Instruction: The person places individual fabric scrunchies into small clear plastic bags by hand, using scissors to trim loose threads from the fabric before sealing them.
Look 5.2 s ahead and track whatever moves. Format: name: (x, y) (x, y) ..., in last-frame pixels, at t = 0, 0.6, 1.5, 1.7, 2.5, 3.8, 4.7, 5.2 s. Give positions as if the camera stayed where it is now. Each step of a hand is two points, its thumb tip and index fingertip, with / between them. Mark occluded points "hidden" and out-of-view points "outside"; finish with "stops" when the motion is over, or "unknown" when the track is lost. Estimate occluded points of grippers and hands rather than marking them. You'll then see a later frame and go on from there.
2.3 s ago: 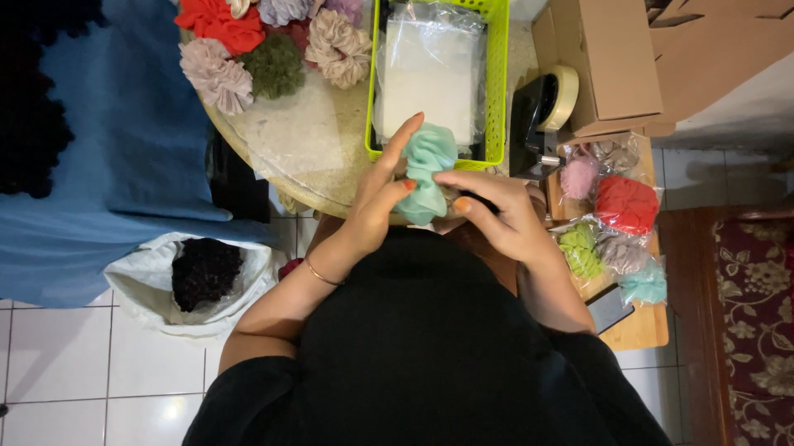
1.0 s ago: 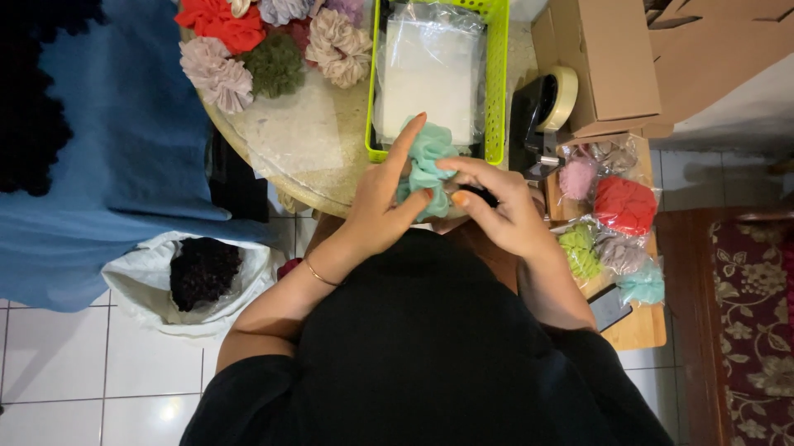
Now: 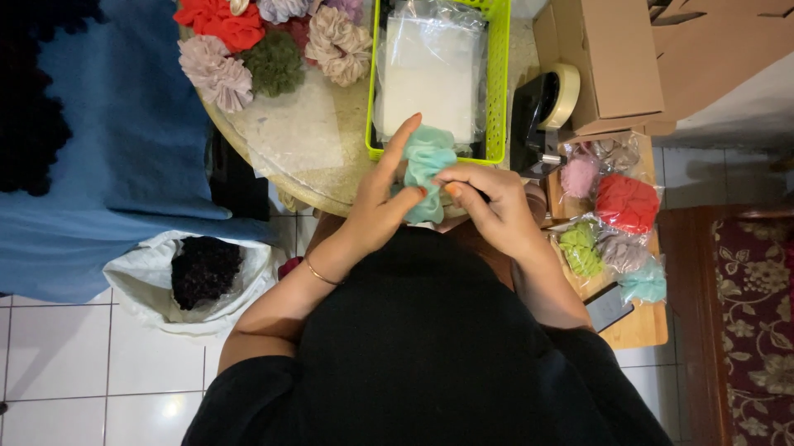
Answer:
left hand: (418, 195)/(418, 119) (421, 187)/(416, 108) (414, 184)/(403, 112) (420, 188)/(415, 110) (423, 190)/(414, 111) (421, 190)/(423, 114) (422, 172)/(421, 116) (418, 180)/(420, 114)
right hand: (448, 187)/(436, 176) (467, 181)/(445, 160) (447, 191)/(433, 171) (437, 190)/(429, 161) (428, 199)/(429, 194) (448, 186)/(433, 166) (453, 198)/(427, 178) (456, 187)/(437, 169)

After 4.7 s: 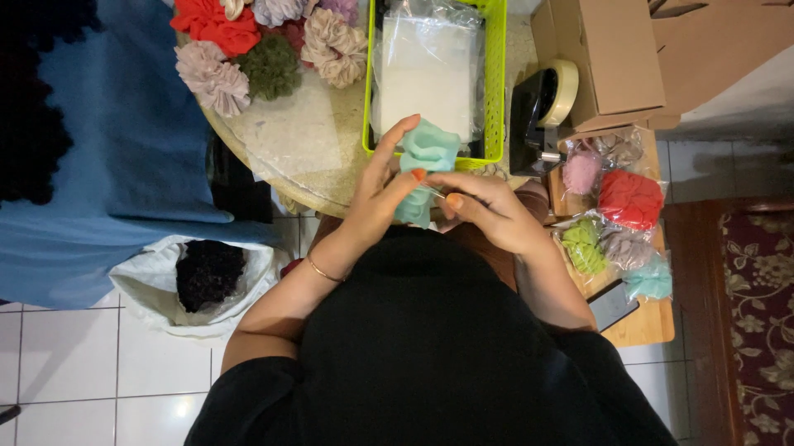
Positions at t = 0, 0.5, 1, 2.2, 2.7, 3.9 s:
black thread snips: (462, 197) (471, 190) (468, 198) (479, 192) (468, 199) (488, 193)
left hand: (419, 170)/(416, 113) (415, 178)/(415, 111) (422, 174)/(412, 98) (414, 190)/(414, 106) (418, 177)/(416, 106) (423, 193)/(424, 114)
right hand: (450, 195)/(424, 176) (453, 185)/(433, 167) (453, 195)/(431, 179) (459, 192)/(442, 165) (449, 198)/(426, 180) (469, 194)/(449, 161)

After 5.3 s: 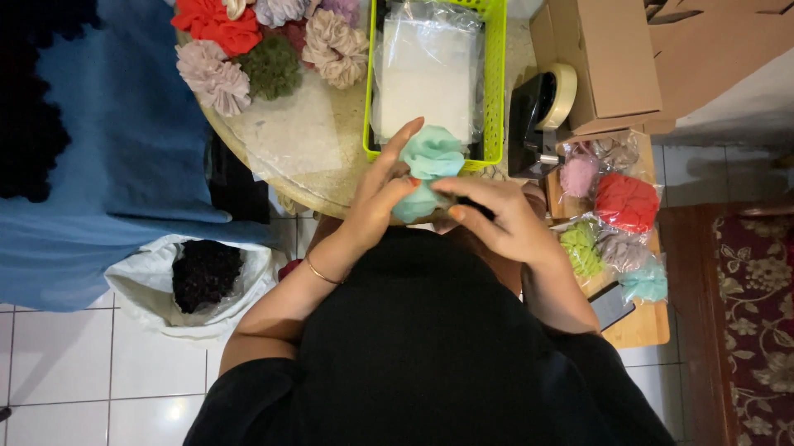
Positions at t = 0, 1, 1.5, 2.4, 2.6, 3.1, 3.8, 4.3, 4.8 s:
left hand: (414, 178)/(417, 114) (425, 197)/(424, 120) (425, 193)/(426, 118) (417, 176)/(418, 114) (419, 188)/(426, 118) (414, 194)/(418, 118) (422, 180)/(419, 122) (420, 191)/(420, 121) (421, 180)/(422, 121)
right hand: (454, 209)/(433, 183) (473, 203)/(447, 173) (460, 209)/(427, 188) (457, 189)/(435, 167) (455, 189)/(435, 167) (452, 190)/(435, 173) (468, 202)/(444, 182) (477, 198)/(451, 176) (463, 196)/(446, 175)

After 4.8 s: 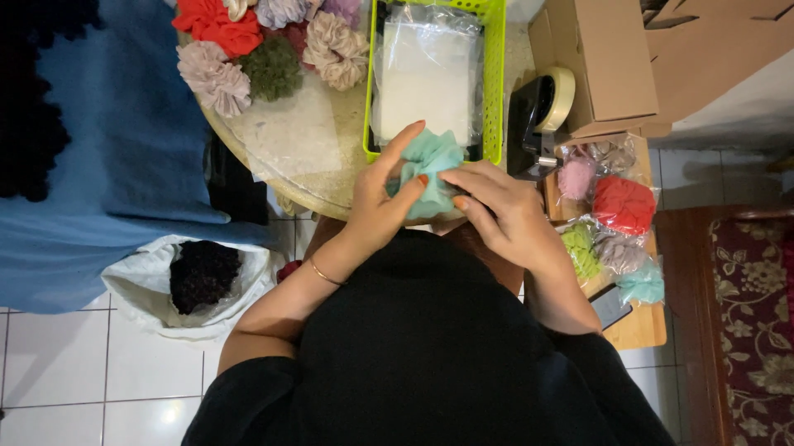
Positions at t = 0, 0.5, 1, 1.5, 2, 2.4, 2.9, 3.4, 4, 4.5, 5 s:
black thread snips: (473, 198) (468, 183) (497, 185) (468, 207) (472, 196) (481, 196) (476, 205) (480, 204) (481, 196) (492, 190) (483, 196)
left hand: (420, 181)/(421, 123) (421, 190)/(427, 132) (415, 185)/(422, 121) (415, 160)/(417, 124) (434, 192)/(435, 130) (423, 190)/(428, 131) (422, 171)/(423, 122) (428, 182)/(432, 132) (428, 195)/(433, 135) (429, 189)/(432, 132) (431, 184)/(433, 125)
right hand: (462, 197)/(445, 176) (465, 182)/(447, 167) (482, 183)/(465, 160) (454, 208)/(433, 193) (462, 194)/(446, 181) (470, 186)/(449, 182) (460, 206)/(438, 186) (466, 204)/(441, 182) (463, 192)/(440, 167) (475, 190)/(458, 167) (466, 194)/(445, 176)

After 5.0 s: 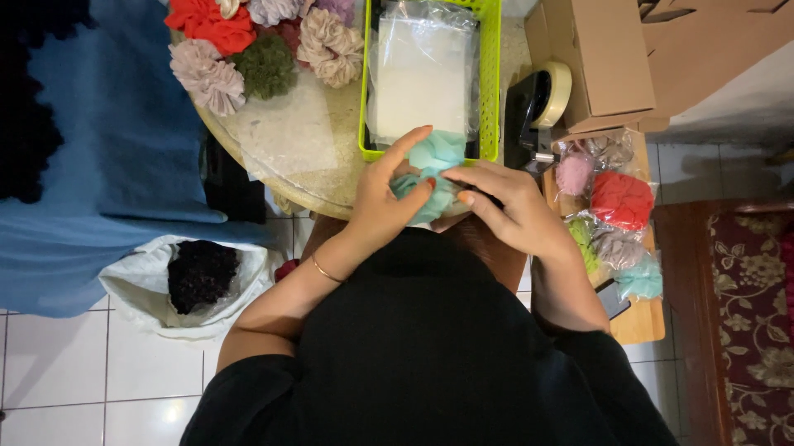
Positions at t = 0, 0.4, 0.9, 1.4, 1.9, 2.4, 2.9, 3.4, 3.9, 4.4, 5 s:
mint green scrunchie: (433, 172) (431, 170) (432, 173) (430, 163) (431, 165) (426, 148) (428, 159) (432, 164) (431, 164) (434, 166) (422, 169)
black thread snips: (481, 193) (493, 186) (476, 197) (474, 201) (466, 209) (480, 189) (493, 195) (483, 202) (489, 202) (477, 207) (498, 184)
left hand: (429, 181)/(432, 122) (428, 183)/(424, 114) (430, 180)/(420, 116) (430, 182)/(421, 116) (422, 170)/(414, 117) (428, 184)/(434, 124) (420, 181)/(413, 107) (432, 177)/(416, 113) (426, 186)/(422, 113) (427, 178)/(427, 121) (395, 160)/(411, 124)
right hand: (465, 191)/(443, 173) (472, 187)/(459, 160) (462, 195)/(440, 174) (455, 197)/(434, 169) (450, 210)/(425, 187) (464, 184)/(442, 166) (472, 195)/(455, 171) (464, 199)/(441, 178) (470, 196)/(451, 187) (460, 203)/(435, 181) (479, 184)/(467, 165)

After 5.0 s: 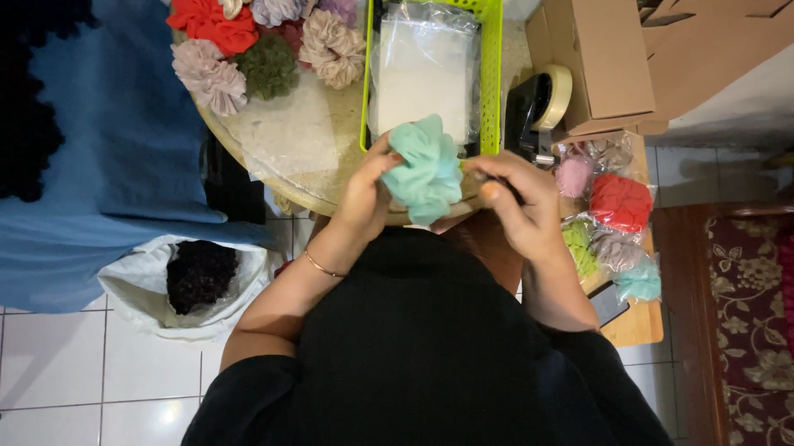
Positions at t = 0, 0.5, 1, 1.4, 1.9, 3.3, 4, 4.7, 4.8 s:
mint green scrunchie: (423, 170) (400, 176) (342, 146) (387, 185) (487, 200) (479, 87) (529, 136) (568, 122) (578, 119)
black thread snips: (499, 185) hidden hidden hidden (440, 165) stops
small clear plastic bag: hidden hidden hidden hidden (444, 71) (448, 58) (455, 80) (524, 79) (524, 73)
left hand: (396, 161)/(412, 125) (355, 134)/(385, 122) (326, 140)/(325, 124) (372, 181)/(373, 163) (439, 23)/outside (471, 15)/(434, 14) (484, 18)/(462, 16) (496, 61)/(521, 63) (491, 55)/(517, 47)
right hand: (480, 184)/(468, 165) (427, 184)/(418, 159) (388, 203)/(390, 193) (446, 201)/(434, 150) (491, 210)/(500, 161) (491, 94)/(497, 60) (538, 141)/(539, 112) (572, 117)/(578, 121) (581, 114)/(578, 110)

